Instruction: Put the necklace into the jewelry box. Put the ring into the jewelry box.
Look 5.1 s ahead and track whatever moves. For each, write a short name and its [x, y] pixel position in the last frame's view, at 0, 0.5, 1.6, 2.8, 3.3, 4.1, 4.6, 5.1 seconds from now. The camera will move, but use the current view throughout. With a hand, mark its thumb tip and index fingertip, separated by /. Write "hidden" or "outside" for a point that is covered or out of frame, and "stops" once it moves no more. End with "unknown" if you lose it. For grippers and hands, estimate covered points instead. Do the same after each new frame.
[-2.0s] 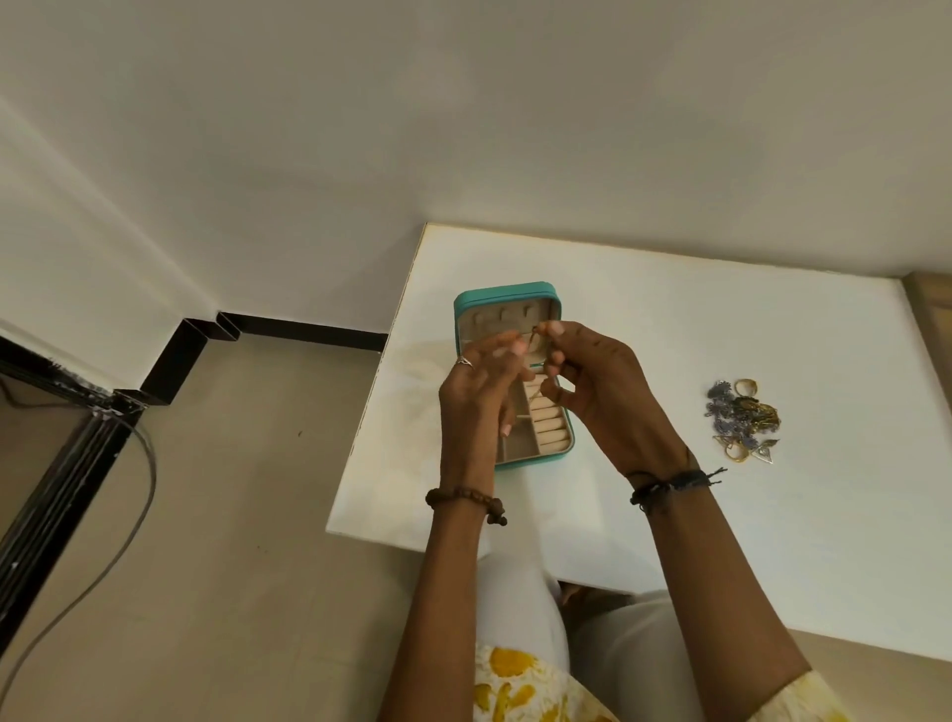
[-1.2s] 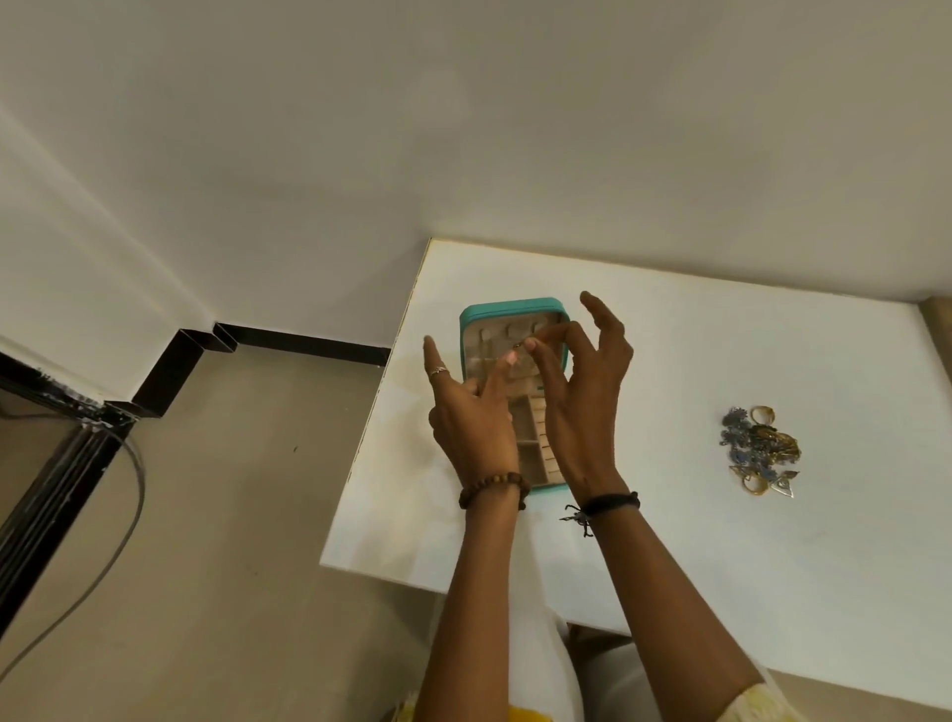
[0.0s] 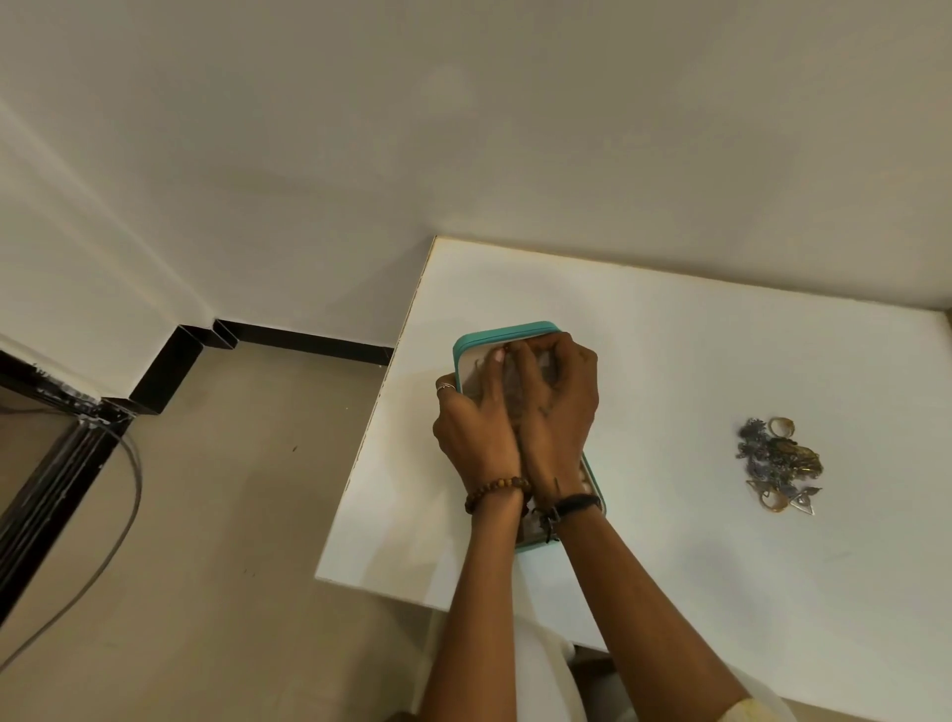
teal jewelry box: [524, 429] [519, 423] [536, 426] [534, 428] [538, 428] [539, 429] [544, 437] [615, 431]
thin chain necklace: hidden [508, 367] [526, 372] [534, 381] [536, 380] [537, 386] [636, 394] [636, 394]
left hand: [490, 349]/[471, 368] [494, 372]/[461, 359] [515, 390]/[468, 353] [486, 376]/[482, 361] [493, 374]/[484, 361] [494, 374]/[484, 362] [499, 423]/[489, 394] [573, 500]/[566, 433]
right hand: [524, 344]/[527, 346] [528, 349]/[532, 352] [554, 357]/[554, 360] [537, 409]/[570, 412] [536, 410]/[555, 396] [548, 414]/[570, 394] [598, 448]/[625, 437] [674, 527]/[672, 500]

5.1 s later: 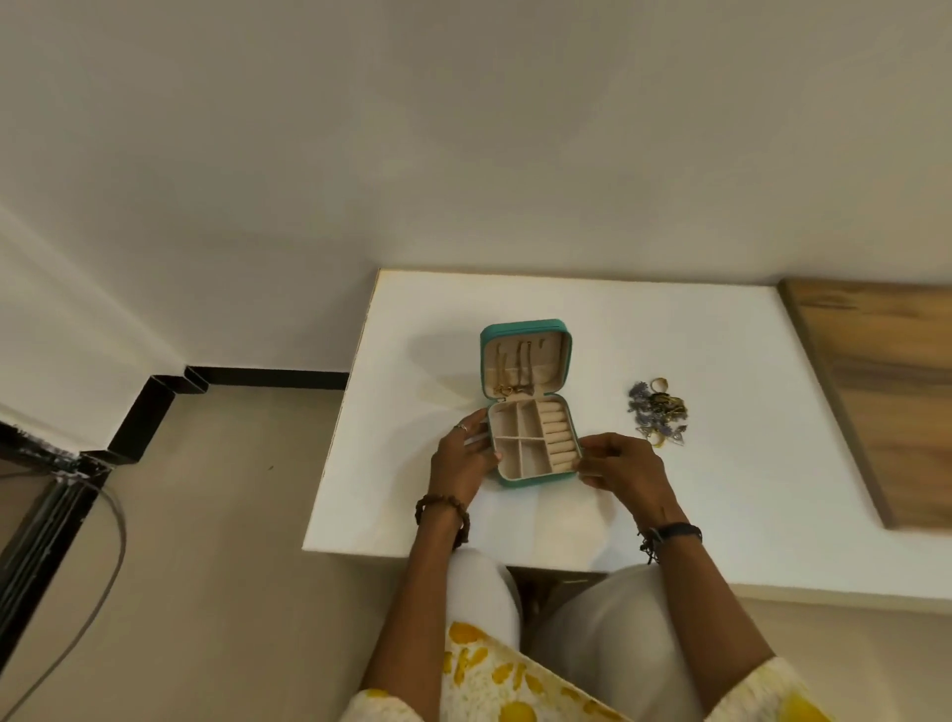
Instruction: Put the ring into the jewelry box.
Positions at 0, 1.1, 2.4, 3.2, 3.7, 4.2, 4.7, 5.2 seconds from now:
teal jewelry box: [528, 400] [559, 403] stops
gold ring: [654, 438] [658, 440] [577, 420] stops
gold ring: [659, 384] [659, 384] [659, 384] [659, 384] [659, 384] [659, 384] [643, 400] [623, 421]
left hand: [501, 456]/[493, 408] [649, 468]/[647, 459] [567, 411]/[557, 404] [569, 407]/[556, 399] [571, 413]/[557, 413] [598, 405]/[589, 402] [648, 370]/[648, 382] [595, 404]/[596, 399]
right hand: [579, 466]/[577, 447] [674, 444]/[658, 434] [583, 416]/[580, 411] [582, 411]/[578, 405] [584, 408]/[615, 399] [611, 392]/[617, 389] [675, 378]/[672, 381] [626, 415]/[628, 424]

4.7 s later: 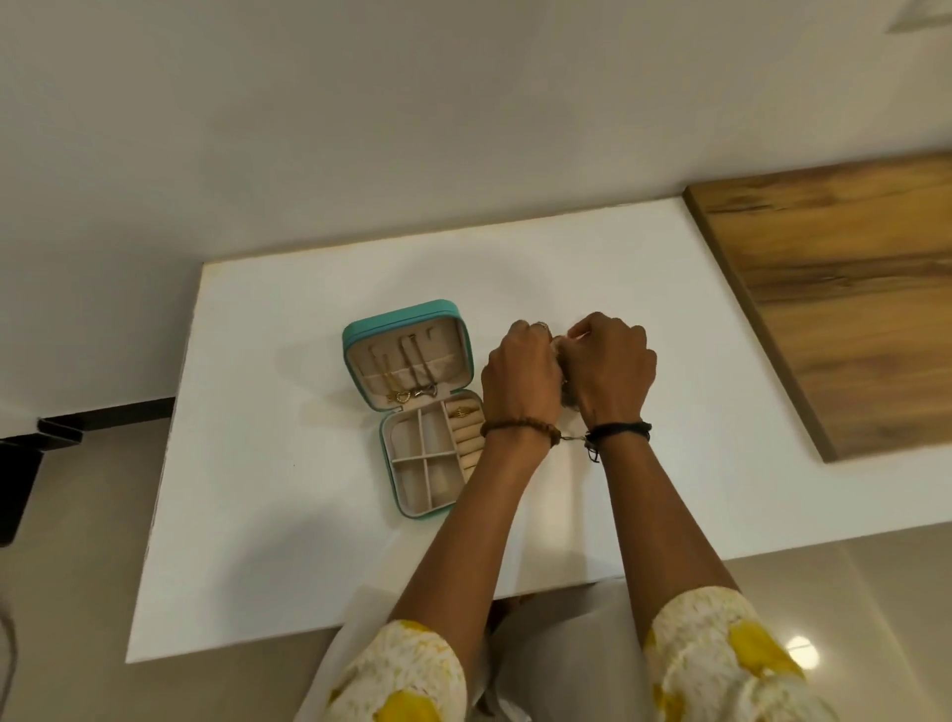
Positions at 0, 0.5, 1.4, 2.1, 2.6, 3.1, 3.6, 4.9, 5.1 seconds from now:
gold ring: [533, 374] [499, 413] [457, 418] [461, 426] stops
left hand: [536, 333]/[541, 347] [463, 398]/[467, 389] [456, 408]/[450, 398] [452, 407]/[442, 401] [449, 395]/[442, 392] [553, 424]/[542, 405] [530, 432]/[521, 415] [528, 385]/[533, 377] [494, 400]/[505, 384]
right hand: [575, 333]/[574, 336] [506, 402]/[508, 414] [470, 413]/[461, 408] [468, 412]/[484, 397] [490, 388]/[496, 390] [601, 383]/[602, 368] [573, 384]/[568, 374] [583, 371]/[560, 368] [558, 372]/[556, 371]

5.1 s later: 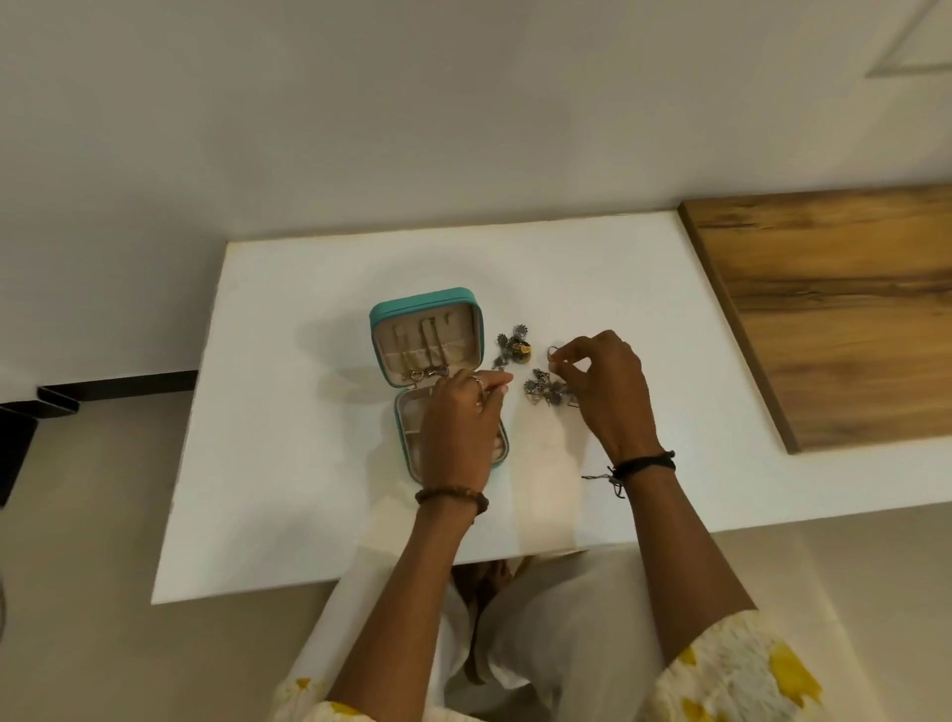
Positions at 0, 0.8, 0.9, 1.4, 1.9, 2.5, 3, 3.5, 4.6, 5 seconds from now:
gold ring: [555, 354] [483, 429] [483, 421] [482, 415] [481, 418] [485, 425] stops
gold bell-shaped earring: [519, 351] [519, 351] [519, 351] [519, 351] [519, 351] [519, 351] [519, 351] [500, 354] [495, 354] [503, 354]
left hand: [497, 381]/[507, 367] [474, 440]/[471, 427] [470, 430]/[464, 419] [469, 416]/[463, 410] [463, 412]/[458, 405] [463, 388]/[458, 386] [504, 389]/[498, 384] [446, 365]/[445, 364] [458, 370]/[459, 365] [451, 375]/[455, 370]
right hand: [556, 359]/[554, 358] [486, 438]/[481, 430] [484, 425]/[480, 415] [485, 415]/[478, 407] [476, 417]/[489, 406] [554, 371]/[552, 370] [528, 359]/[530, 349] [531, 355]/[531, 355] [501, 350]/[513, 346] [517, 353]/[520, 349]

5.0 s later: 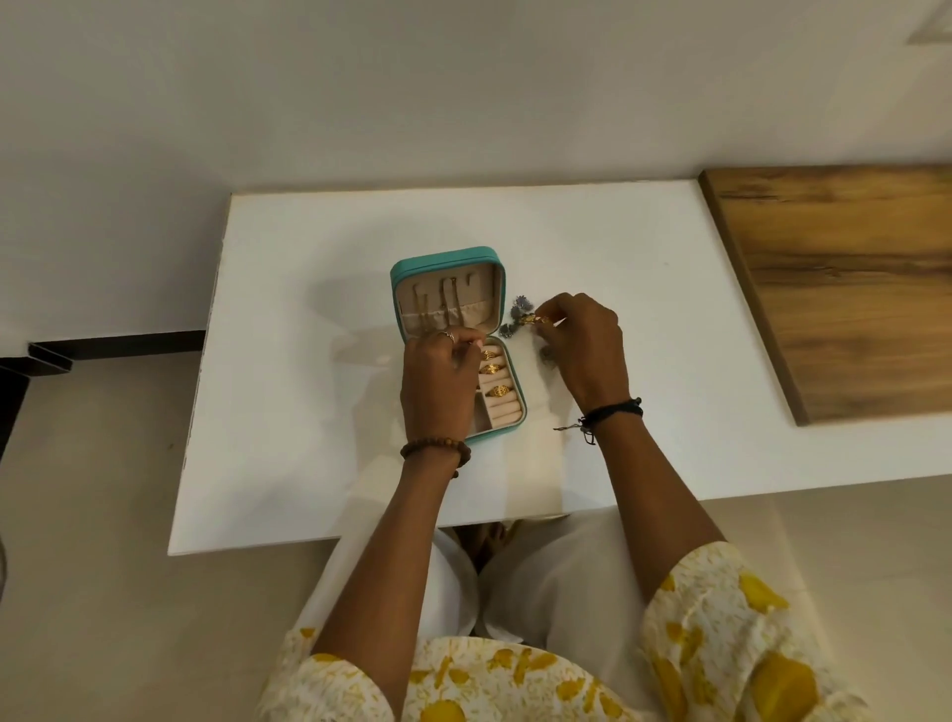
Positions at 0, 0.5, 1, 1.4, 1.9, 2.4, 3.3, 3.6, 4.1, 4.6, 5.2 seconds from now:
teal jewelry box: [457, 341] [457, 341] [457, 341] [457, 341] [457, 341] [457, 341] [467, 354] stops
gold ring: [535, 319] [555, 335] [502, 400] [500, 399] [500, 400] [501, 402] [511, 418] stops
left hand: [474, 338]/[476, 333] [480, 359]/[482, 349] [495, 394]/[491, 380] [492, 391]/[478, 376] [492, 386]/[464, 371] [494, 387]/[460, 357] [417, 426]/[421, 405] [433, 439]/[413, 386] [439, 421]/[442, 388] [439, 430]/[427, 391] [428, 407]/[428, 402]
right hand: [537, 320]/[540, 316] [562, 338]/[556, 321] [513, 399]/[502, 382] [512, 394]/[494, 384] [501, 385]/[527, 358] [505, 386]/[527, 357] [527, 421]/[518, 405] [513, 401]/[516, 381] [460, 419]/[459, 379] [491, 407]/[477, 382] [492, 391]/[480, 385]

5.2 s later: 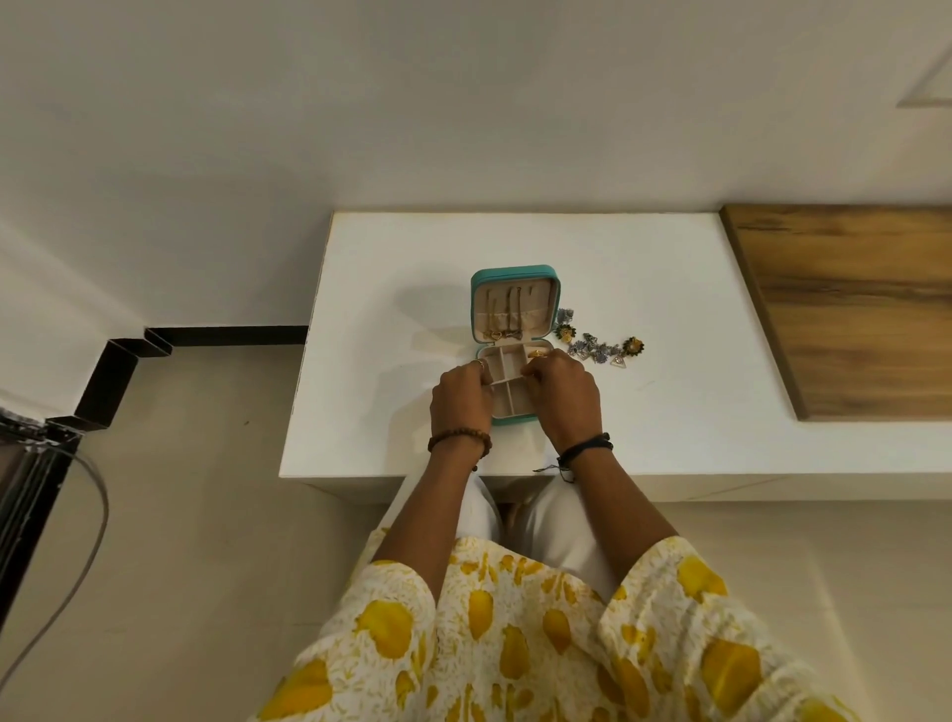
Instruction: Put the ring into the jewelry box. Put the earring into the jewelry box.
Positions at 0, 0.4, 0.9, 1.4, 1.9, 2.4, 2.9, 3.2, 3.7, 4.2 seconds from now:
gold bell-shaped earring: [632, 345] [632, 345] [632, 345] [632, 346] [635, 345] [624, 331] [590, 327] [563, 327] [549, 321] [548, 323]
left hand: [485, 379]/[484, 376] [486, 377]/[484, 375] [505, 368]/[490, 348] [621, 327]/[620, 331] [637, 334]/[641, 338] [619, 328]/[630, 330] [586, 320]/[590, 315] [554, 319]/[563, 310] [541, 312]/[550, 304] [544, 312]/[551, 307]
right hand: [536, 370]/[526, 367] [535, 367]/[527, 368] [533, 367]/[527, 354] [652, 341]/[643, 344] [642, 347]/[646, 341] [649, 329]/[653, 306] [612, 324]/[613, 307] [605, 336]/[598, 336] [563, 332]/[577, 337] [574, 331]/[579, 337]

